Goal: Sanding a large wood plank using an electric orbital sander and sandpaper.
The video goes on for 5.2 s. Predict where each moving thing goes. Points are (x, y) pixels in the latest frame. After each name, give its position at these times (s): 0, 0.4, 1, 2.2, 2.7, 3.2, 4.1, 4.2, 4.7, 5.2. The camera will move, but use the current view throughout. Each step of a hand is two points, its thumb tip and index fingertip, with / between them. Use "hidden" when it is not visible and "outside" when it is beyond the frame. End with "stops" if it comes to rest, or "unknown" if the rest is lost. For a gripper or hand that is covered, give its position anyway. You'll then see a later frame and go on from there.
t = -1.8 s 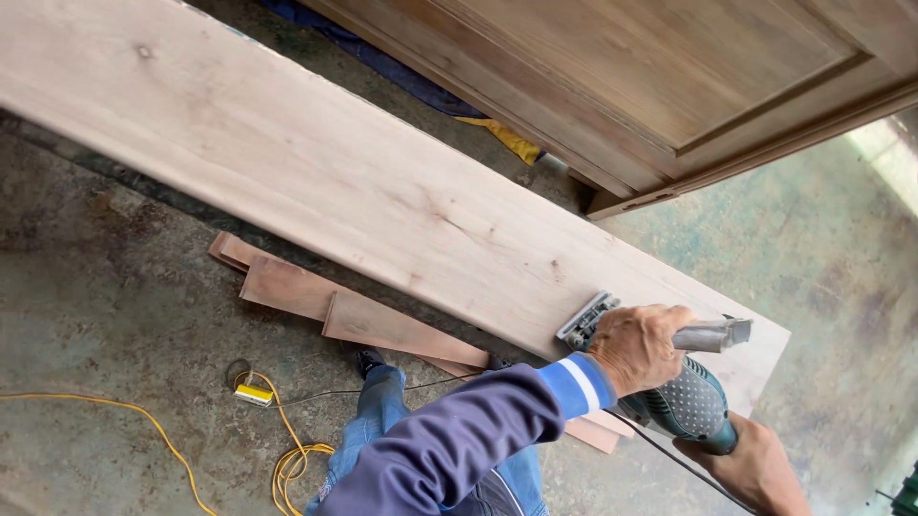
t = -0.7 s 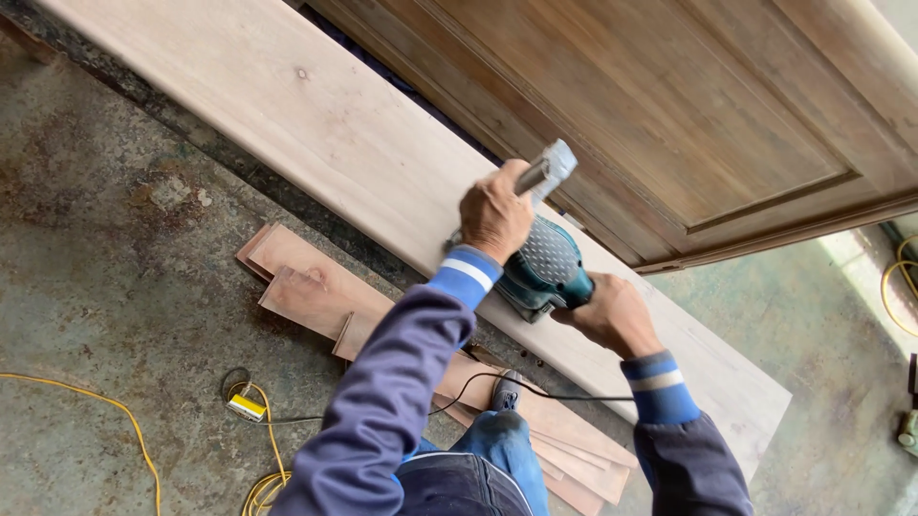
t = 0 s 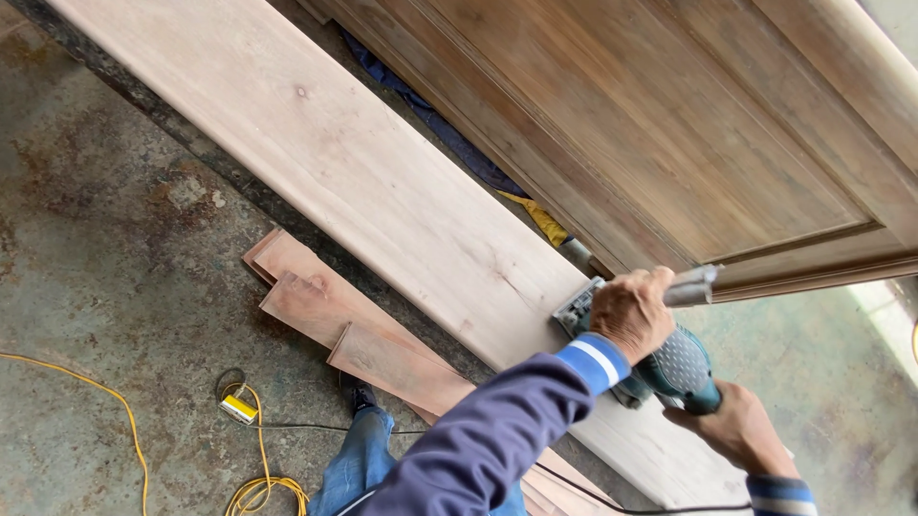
teal electric orbital sander: (654, 358) (553, 261) (687, 355) (670, 324) (477, 179) (399, 152) (666, 373) (692, 395) (700, 382) (547, 266)
folded grey sandpaper sheet: (688, 287) (565, 167) (732, 278) (688, 244) (465, 66) (383, 32) (699, 286) (747, 335) (765, 343) (580, 193)
left hand: (659, 296)/(657, 282) (546, 186)/(546, 167) (704, 288)/(706, 269) (670, 261)/(666, 247) (448, 91)/(444, 74) (363, 51)/(367, 39) (677, 293)/(673, 282) (721, 325)/(711, 319) (732, 339)/(734, 327) (551, 198)/(552, 181)
right hand: (667, 414)/(693, 410) (578, 310)/(592, 290) (695, 414)/(716, 412) unknown

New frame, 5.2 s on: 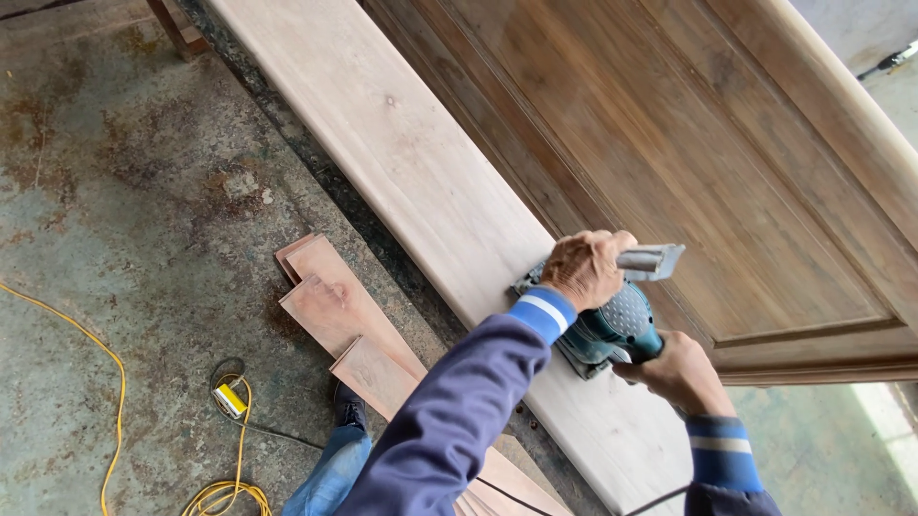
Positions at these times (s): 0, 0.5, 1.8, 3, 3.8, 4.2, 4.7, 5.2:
teal electric orbital sander: (604, 321) (511, 215) (561, 268) (727, 487) outside outside (623, 403) (521, 306)
folded grey sandpaper sheet: (647, 262) (542, 138) (601, 200) (793, 448) outside (801, 493) (666, 346) (553, 243)
left hand: (619, 261)/(623, 247) (517, 148)/(518, 129) (575, 206)/(579, 186) (754, 440)/(777, 419) outside (767, 491)/(779, 469) (638, 356)/(649, 328) (528, 244)/(536, 227)
right hand: (617, 370)/(634, 364) (528, 262)/(545, 257) (575, 315)/(594, 312) outside outside outside (636, 456)/(651, 445) (533, 358)/(553, 353)

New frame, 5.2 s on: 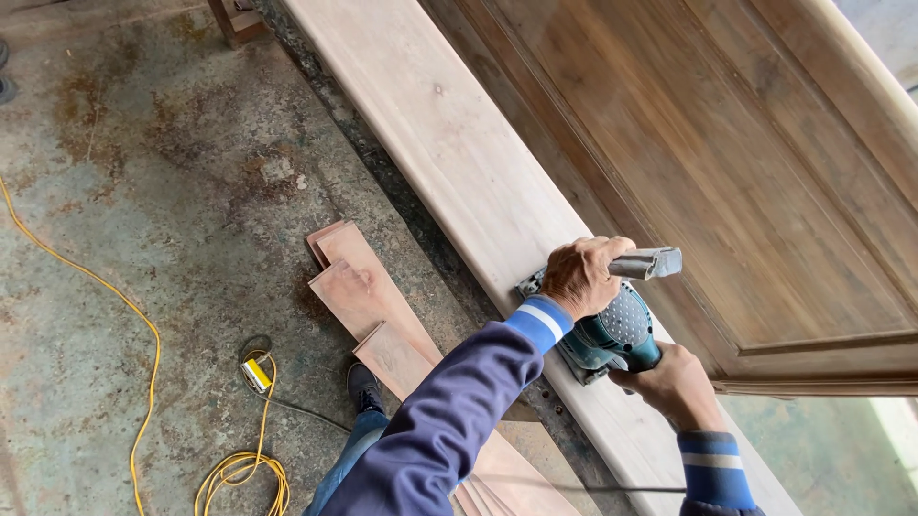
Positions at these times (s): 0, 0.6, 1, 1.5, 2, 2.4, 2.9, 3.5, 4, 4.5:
teal electric orbital sander: (602, 324) (527, 229) (553, 260) (617, 308) (566, 237) (559, 201) (539, 201) (511, 193) (483, 229) (456, 183)
folded grey sandpaper sheet: (644, 264) (557, 148) (586, 185) (661, 241) (604, 157) (589, 123) (564, 118) (539, 122) (499, 176) (474, 121)
left hand: (616, 263)/(626, 247) (530, 159)/(536, 138) (559, 195)/(562, 175) (629, 248)/(631, 231) (572, 174)/(578, 147) (561, 131)/(562, 107) (539, 131)/(542, 96) (512, 131)/(518, 110) (473, 183)/(483, 157) (450, 131)/(464, 114)
right hand: (612, 376)/(629, 372) (537, 276)/(557, 273) (561, 309)/(578, 305) (620, 359)/(642, 361) (574, 289)/(596, 287) (565, 259)/(589, 252) (553, 255)/(574, 244) (520, 237)/(535, 236) (496, 268)/(511, 256) (459, 224)/(479, 217)

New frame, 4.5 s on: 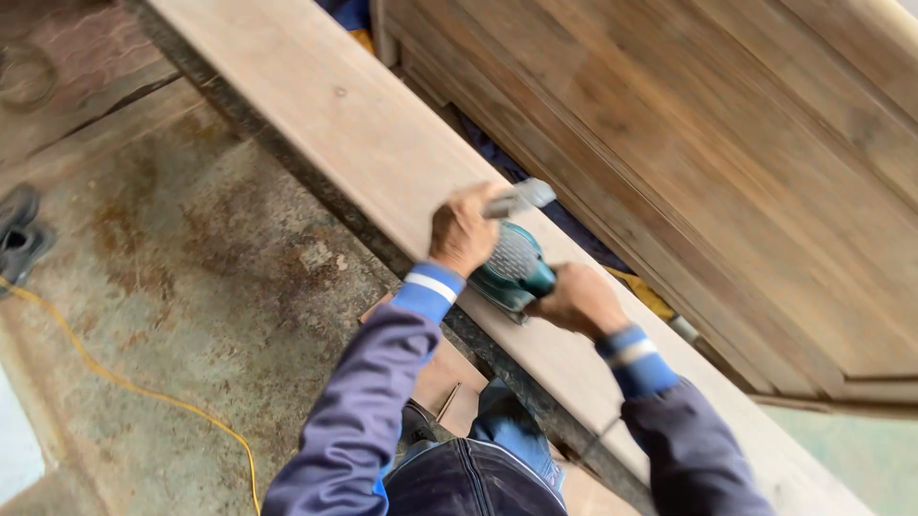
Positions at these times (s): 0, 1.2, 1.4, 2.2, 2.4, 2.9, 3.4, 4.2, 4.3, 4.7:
teal electric orbital sander: (511, 269) (585, 298) (543, 260) (559, 239) (608, 281) (675, 344) (548, 262) (462, 184) (473, 186) (525, 229)
folded grey sandpaper sheet: (518, 199) (610, 232) (559, 187) (577, 164) (634, 207) (716, 286) (563, 184) (463, 96) (476, 97) (539, 142)
left hand: (493, 214)/(506, 194) (585, 242)/(590, 225) (536, 192)/(538, 181) (553, 171)/(556, 155) (602, 217)/(611, 195) (681, 290)/(685, 271) (536, 199)/(539, 177) (438, 108)/(441, 91) (457, 113)/(453, 95) (517, 162)/(512, 141)
right hand: (524, 314)/(541, 294) (607, 347)/(614, 332) (563, 303)/(572, 286) (577, 287)/(588, 276) (625, 329)/(637, 318) (681, 395)/(704, 391) (563, 310)/(575, 299) (477, 230)/(495, 221) (489, 235)/(509, 227) (544, 276)/(557, 266)

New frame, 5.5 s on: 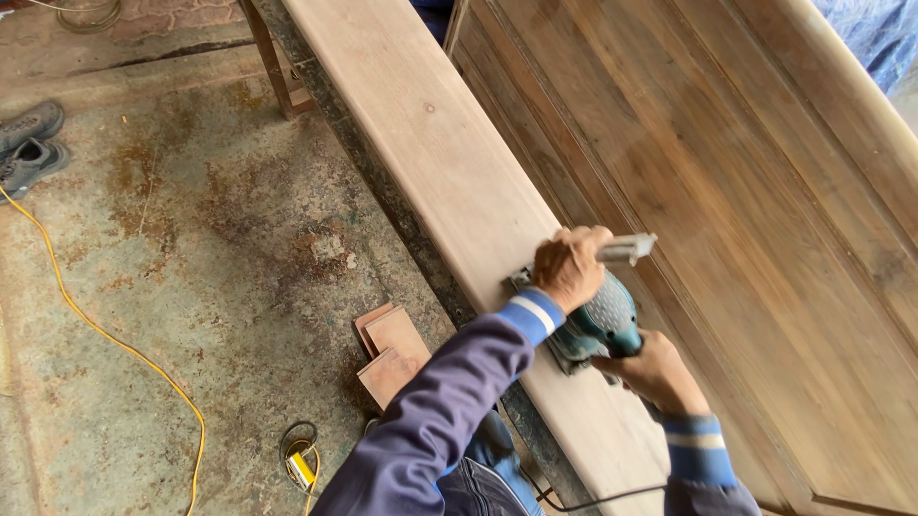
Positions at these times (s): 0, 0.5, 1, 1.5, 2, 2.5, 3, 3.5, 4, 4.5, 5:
teal electric orbital sander: (588, 318) (532, 296) (575, 369) (563, 362) (512, 304) (620, 408) (555, 323) (518, 240) (585, 297) (631, 369) (672, 441)
folded grey sandpaper sheet: (624, 249) (555, 224) (600, 300) (585, 296) (533, 231) (658, 353) (584, 253) (541, 161) (619, 224) (673, 305) (722, 383)
left hand: (599, 261)/(601, 244) (533, 231)/(536, 218) (569, 304)/(570, 303) (558, 303)/(564, 291) (510, 240)/(512, 230) (624, 352)/(626, 338) (558, 264)/(560, 249) (519, 166)/(523, 157) (594, 234)/(598, 216) (643, 314)/(654, 290) (691, 384)/(708, 363)
right hand: (593, 363)/(606, 361) (538, 343)/(551, 343) (582, 413)/(595, 408) (565, 404)/(584, 397) (518, 350)/(532, 339) (625, 462)/(648, 462) (565, 374)/(581, 370) (524, 286)/(540, 284) (588, 349)/(602, 347) (632, 426)/(649, 425) (668, 501)/(684, 498)

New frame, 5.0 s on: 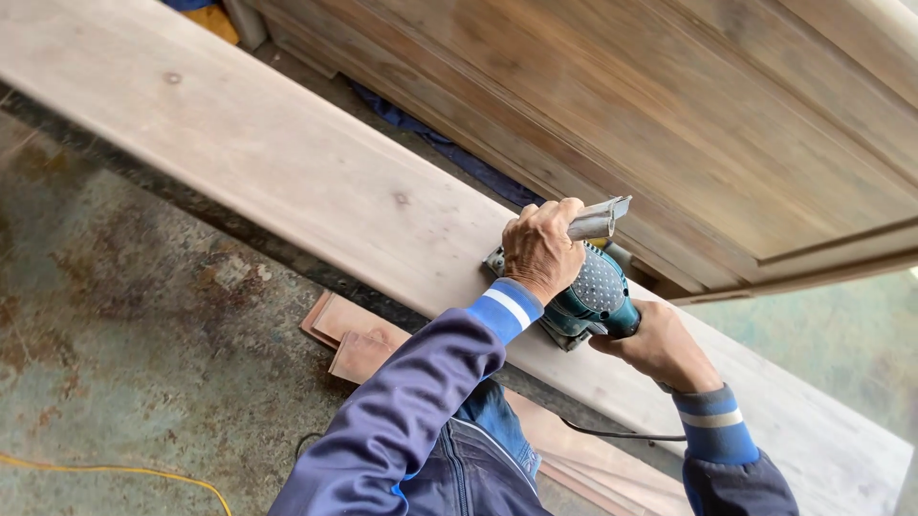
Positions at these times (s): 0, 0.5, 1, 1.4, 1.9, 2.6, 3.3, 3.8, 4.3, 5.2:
teal electric orbital sander: (578, 292) (650, 349) (622, 358) (576, 314) (517, 280) (387, 227) (245, 150) (238, 193) (356, 269) (420, 341)
folded grey sandpaper sheet: (597, 219) (686, 284) (382, 306) (247, 437) outside (92, 268) (216, 64) (233, 152) (385, 239) (444, 340)
left hand: (573, 234)/(578, 207) (655, 293)/(666, 268) (375, 310)/(378, 303) (235, 443)/(250, 434) outside/(213, 515) (70, 289)/(104, 267) (199, 66)/(199, 36) (225, 149)/(243, 131) (375, 221)/(397, 221) (436, 319)/(452, 314)
right hand: (595, 344)/(610, 332) (655, 401)/(675, 396) (647, 424)/(669, 424) (607, 376)/(622, 373) (550, 326)/(565, 319) (420, 270)/(435, 262) (289, 211)/(316, 195) (248, 239)/(285, 231) (351, 312)/(383, 309) (406, 409)/(449, 401)

